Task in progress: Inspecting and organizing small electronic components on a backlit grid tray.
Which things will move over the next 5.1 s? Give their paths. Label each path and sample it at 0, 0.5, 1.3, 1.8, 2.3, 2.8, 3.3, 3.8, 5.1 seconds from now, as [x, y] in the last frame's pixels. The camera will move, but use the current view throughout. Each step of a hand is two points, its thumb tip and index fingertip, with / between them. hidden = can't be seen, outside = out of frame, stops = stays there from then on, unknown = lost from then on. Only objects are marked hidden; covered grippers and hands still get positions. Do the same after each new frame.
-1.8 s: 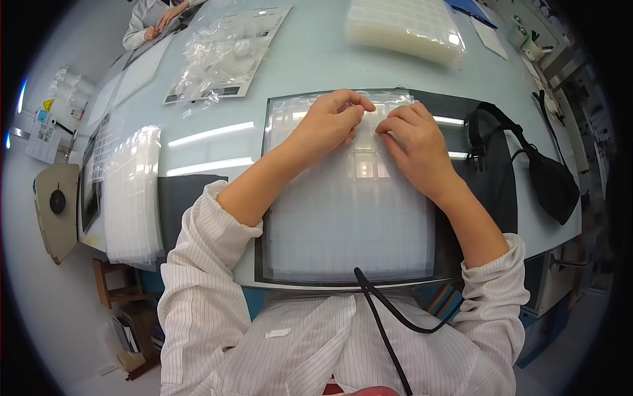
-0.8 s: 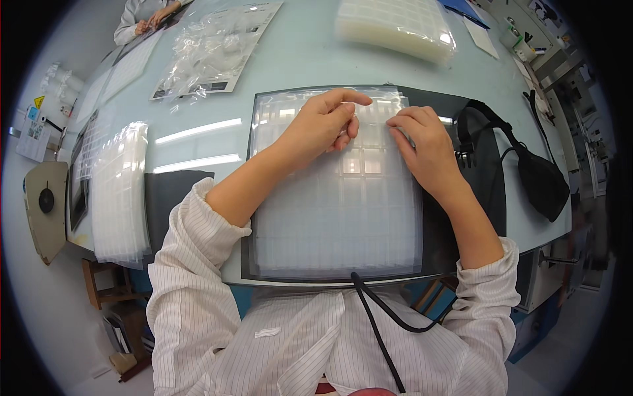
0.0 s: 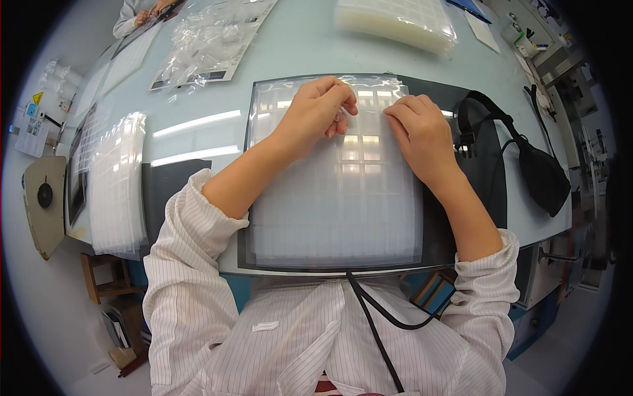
left hand: [350, 91]/[354, 103] [374, 105]/[368, 115] [354, 107]/[363, 108] [355, 111]/[365, 111] [368, 109]/[370, 113] [341, 75]/[337, 94] [339, 82]/[349, 88] [339, 78]/[335, 93] [348, 95]/[351, 103]
right hand: [391, 116]/[391, 107] [400, 117]/[398, 110] [398, 146]/[395, 139] [398, 144]/[396, 135] [398, 140]/[400, 131] [369, 108]/[377, 76] [382, 136]/[383, 129] [379, 143]/[379, 134] [369, 133]/[367, 127]

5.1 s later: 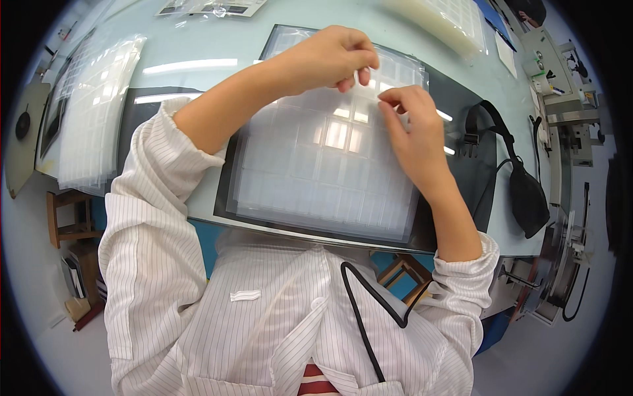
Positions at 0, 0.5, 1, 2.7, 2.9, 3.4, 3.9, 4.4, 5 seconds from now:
left hand: [378, 61]/[376, 70] [333, 70]/[349, 74] [335, 72]/[354, 75] [313, 57]/[328, 62] [308, 63]/[327, 64] [327, 52]/[327, 60] [314, 48]/[324, 53] [328, 54]/[328, 59] [305, 22]/[305, 27]
right hand: [386, 103]/[386, 97] [373, 111]/[372, 103] [378, 106]/[379, 100] [360, 102]/[358, 93] [360, 100]/[359, 93] [343, 83]/[343, 78] [339, 96]/[337, 87] [338, 94]/[340, 87] [314, 88]/[312, 80]

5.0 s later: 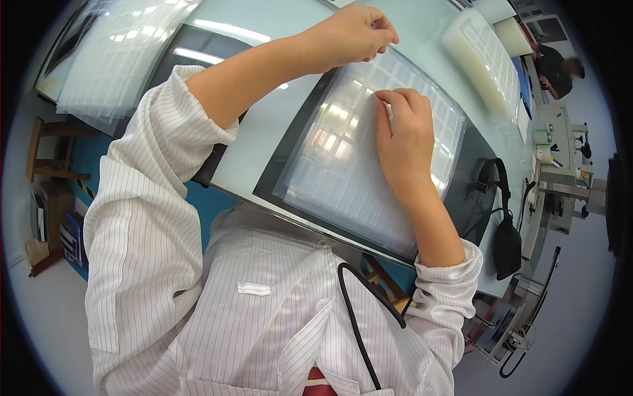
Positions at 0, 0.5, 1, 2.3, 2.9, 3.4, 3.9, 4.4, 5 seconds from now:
bunch of small clear plastic film pieces: hidden hidden hidden hidden [357, 43] [355, 50] [356, 57] [360, 67] [361, 75]
left hand: [395, 41]/[388, 44] [356, 40]/[360, 47] [373, 66]/[367, 67] [369, 49]/[372, 50] [388, 61]/[373, 72] [371, 64]/[371, 66] [360, 74]/[370, 75] [384, 84]/[372, 94] [370, 91]/[382, 93]
right hand: [380, 103]/[381, 94] [378, 103]/[380, 95] [377, 104]/[379, 97] [361, 98]/[363, 92] [381, 90]/[384, 84] [353, 115]/[356, 105] [349, 116]/[351, 108] [387, 108]/[389, 101] [368, 133]/[371, 123]

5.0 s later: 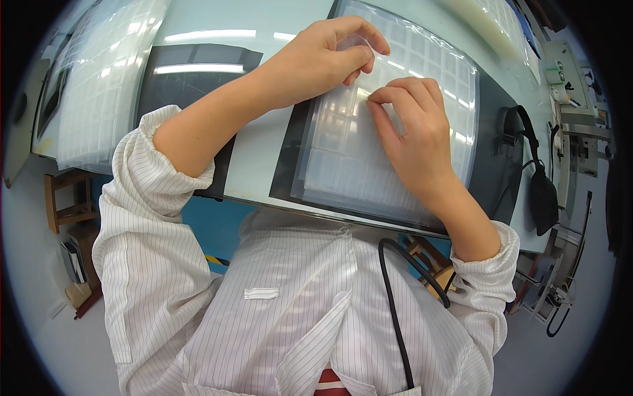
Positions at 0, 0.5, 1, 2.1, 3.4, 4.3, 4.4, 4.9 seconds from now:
bunch of small clear plastic film pieces: [352, 44] [361, 62] [362, 58] [371, 71] [401, 81] [414, 91] stops
left hand: [367, 59]/[381, 58] [397, 89]/[386, 84] [379, 72]/[393, 74] [394, 80]/[404, 86] [427, 102]/[420, 95] [438, 102]/[442, 101] stops
right hand: [377, 105]/[377, 93] [408, 87]/[407, 78] [399, 113]/[401, 103] [419, 122]/[424, 114] [433, 127]/[438, 125] [447, 139]/[452, 133] stops

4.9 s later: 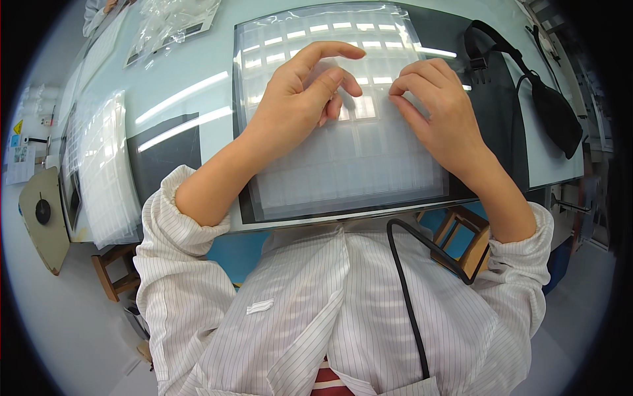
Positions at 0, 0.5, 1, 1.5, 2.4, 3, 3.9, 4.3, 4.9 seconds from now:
bunch of small clear plastic film pieces: [324, 73] [343, 90] [330, 79] [339, 79] [356, 100] [355, 98] [360, 109] [351, 111] [312, 84]
left hand: [347, 71]/[363, 60] [382, 103]/[376, 88] [355, 74]/[367, 81] [355, 77]/[370, 79] [360, 84]/[379, 83] [380, 88]/[383, 103] [363, 96]/[383, 92] [388, 124]/[393, 115] [345, 77]/[348, 84]
right hand: [400, 97]/[399, 89] [401, 98]/[395, 88] [422, 95]/[420, 86] [419, 93]/[421, 86] [429, 130]/[428, 119] [429, 129]/[428, 122] [433, 165]/[433, 159] [431, 159]/[436, 154] [413, 137]/[407, 126]

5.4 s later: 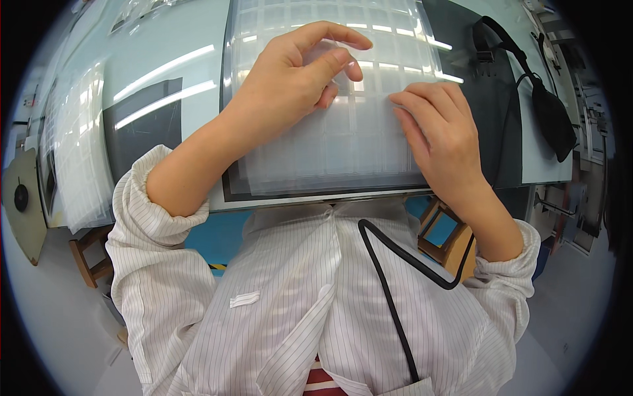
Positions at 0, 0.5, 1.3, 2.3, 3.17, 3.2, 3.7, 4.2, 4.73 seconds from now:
bunch of small clear plastic film pieces: [324, 54] [352, 86] [335, 65] [305, 54] [321, 61] [317, 57] [313, 55] [335, 77] [293, 63]
left hand: [354, 55]/[368, 48] [390, 99]/[397, 80] [355, 73]/[383, 69] [326, 47]/[342, 47] [370, 78]/[367, 73] [367, 67]/[366, 66] [341, 59]/[354, 57] [379, 91]/[382, 92] [303, 33]/[320, 39]
right hand: [404, 112]/[403, 100] [407, 109]/[408, 98] [410, 154]/[408, 144] [382, 113]/[373, 96] [396, 122]/[392, 109] [397, 129]/[392, 117] [387, 149]/[383, 140] [398, 123]/[399, 114] [357, 112]/[349, 100]

